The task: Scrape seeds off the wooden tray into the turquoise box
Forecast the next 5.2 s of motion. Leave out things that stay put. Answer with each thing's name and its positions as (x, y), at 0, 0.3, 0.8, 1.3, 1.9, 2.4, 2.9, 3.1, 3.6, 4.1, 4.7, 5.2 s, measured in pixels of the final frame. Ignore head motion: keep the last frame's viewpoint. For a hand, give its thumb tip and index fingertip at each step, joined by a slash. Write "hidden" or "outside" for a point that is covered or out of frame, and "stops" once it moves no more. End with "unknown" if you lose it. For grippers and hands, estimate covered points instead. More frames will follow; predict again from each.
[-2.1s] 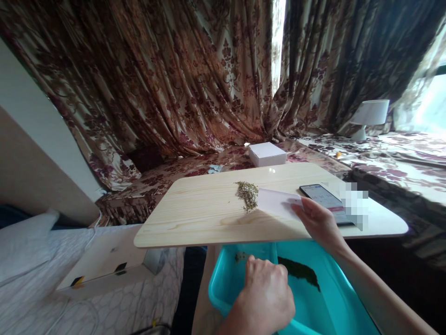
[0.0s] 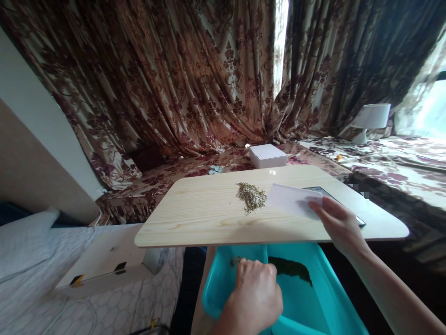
translucent white plastic scraper card: (293, 201) (285, 198) (282, 204) (286, 203) (284, 205) (284, 204) (284, 207) (285, 207) (286, 209) (283, 209) (286, 216) (277, 210)
turquoise two-compartment plastic box: (270, 293) (255, 289) (252, 288) (249, 285) (248, 287) (247, 288) (245, 289) (245, 287) stops
left hand: (270, 282)/(272, 285) (253, 280)/(259, 283) (249, 280)/(257, 282) (248, 279)/(258, 282) (246, 281)/(254, 283) (246, 282)/(254, 284) (244, 281)/(253, 283) (245, 280)/(253, 282) (244, 278)/(253, 280) stops
right hand: (307, 202)/(307, 199) (296, 196)/(295, 195) (293, 200)/(290, 198) (300, 199)/(298, 195) (298, 202)/(296, 198) (297, 203)/(295, 199) (297, 204)/(296, 201) (299, 204)/(298, 199) (299, 204)/(298, 202) (297, 205)/(294, 202) (299, 211)/(296, 207) (291, 206)/(288, 203)

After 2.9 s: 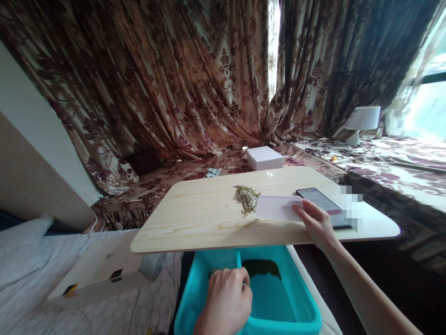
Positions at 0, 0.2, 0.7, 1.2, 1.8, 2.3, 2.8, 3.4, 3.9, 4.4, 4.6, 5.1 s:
translucent white plastic scraper card: (279, 208) (280, 208) (281, 211) (277, 210) (281, 218) (272, 212) (286, 223) (286, 204) (283, 206) (285, 210) (291, 210) (287, 218)
turquoise two-compartment plastic box: (242, 292) (242, 291) (241, 288) (242, 288) (241, 288) (241, 288) (241, 290) (258, 291) (258, 291) (258, 292) (258, 292) (275, 293)
left hand: (241, 285)/(250, 286) (241, 283)/(250, 285) (240, 281)/(249, 283) (241, 281)/(250, 282) (239, 281)/(249, 282) (238, 282)/(248, 281) (240, 282)/(249, 283) (256, 285)/(264, 287) (256, 287)/(264, 290) (256, 287)/(264, 288) (257, 287)/(265, 288) (276, 286)/(276, 289)
right hand: (291, 206)/(291, 202) (293, 205)/(292, 201) (293, 205)/(293, 203) (291, 207)/(289, 204) (293, 212)/(291, 208) (285, 208)/(283, 205) (303, 219)/(299, 214) (297, 203)/(296, 199) (296, 204)/(294, 200) (298, 209)/(296, 204) (305, 212)/(302, 207) (301, 219)/(300, 214)

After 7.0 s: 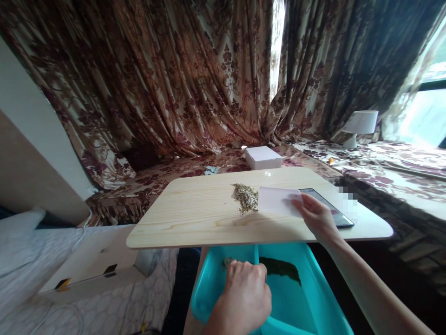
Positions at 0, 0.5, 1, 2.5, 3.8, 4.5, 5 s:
translucent white plastic scraper card: (280, 202) (276, 203) (278, 203) (277, 207) (277, 206) (273, 208) (273, 209)
turquoise two-compartment plastic box: (260, 289) (262, 291) (263, 292) (250, 292) (236, 293) stops
left hand: (260, 281)/(264, 285) (262, 283)/(265, 286) (261, 282)/(265, 286) (255, 290)/(258, 289) (236, 286)/(245, 290) stops
right hand: (291, 198)/(290, 196) (287, 201)/(285, 196) (289, 202)/(287, 197) (288, 205)/(289, 202) (288, 203)/(287, 201) (285, 206)/(284, 203) (285, 206)/(284, 203)

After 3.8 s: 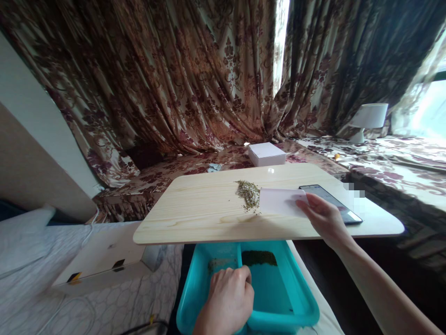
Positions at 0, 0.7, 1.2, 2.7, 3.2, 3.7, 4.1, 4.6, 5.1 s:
translucent white plastic scraper card: (283, 203) (279, 205) (279, 206) (275, 202) stops
right hand: (294, 200)/(293, 197) (291, 202)/(290, 200) (292, 203)/(291, 200) (288, 198)/(284, 195) (290, 201)/(285, 197) (283, 199)/(279, 195) (281, 199)/(278, 195) (282, 199)/(279, 194) (286, 201)/(281, 195)

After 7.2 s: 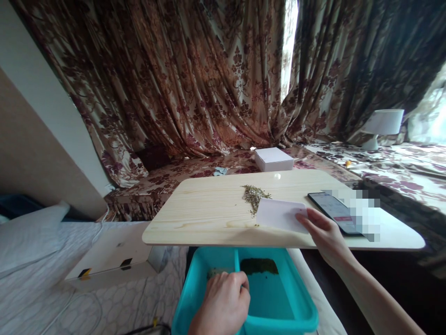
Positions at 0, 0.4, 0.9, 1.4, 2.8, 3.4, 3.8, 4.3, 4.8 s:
translucent white plastic scraper card: (281, 216) (276, 219) (308, 216) (296, 213) (298, 213) (300, 208) (296, 206) (291, 208) (299, 216)
turquoise two-compartment plastic box: (240, 292) (240, 292) (277, 290) (292, 293) (277, 293) (249, 290) stops
left hand: (239, 287)/(248, 295) (239, 287)/(248, 295) (276, 285)/(276, 291) (297, 294)/(294, 299) (276, 287)/(278, 294) (249, 282)/(254, 294) stops
right hand: (297, 213)/(292, 210) (291, 215)/(285, 215) (327, 215)/(325, 210) (310, 213)/(312, 214) (315, 214)/(312, 211) (312, 206)/(313, 206) (308, 204)/(307, 204) (302, 205)/(301, 203) (313, 215)/(312, 214)

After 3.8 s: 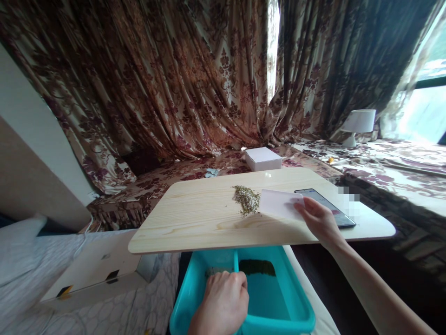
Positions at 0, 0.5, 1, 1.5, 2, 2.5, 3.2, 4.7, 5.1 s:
translucent white plastic scraper card: (282, 205) (276, 206) (284, 214) (284, 217) (290, 222) (270, 213) (279, 214) (286, 209) (284, 211)
right hand: (292, 202)/(292, 201) (287, 203)/(286, 201) (297, 212)/(296, 211) (297, 216)/(296, 212) (306, 223)/(306, 219) (282, 210)/(280, 207) (294, 213)/(292, 210) (297, 209)/(299, 208) (297, 210)/(296, 208)

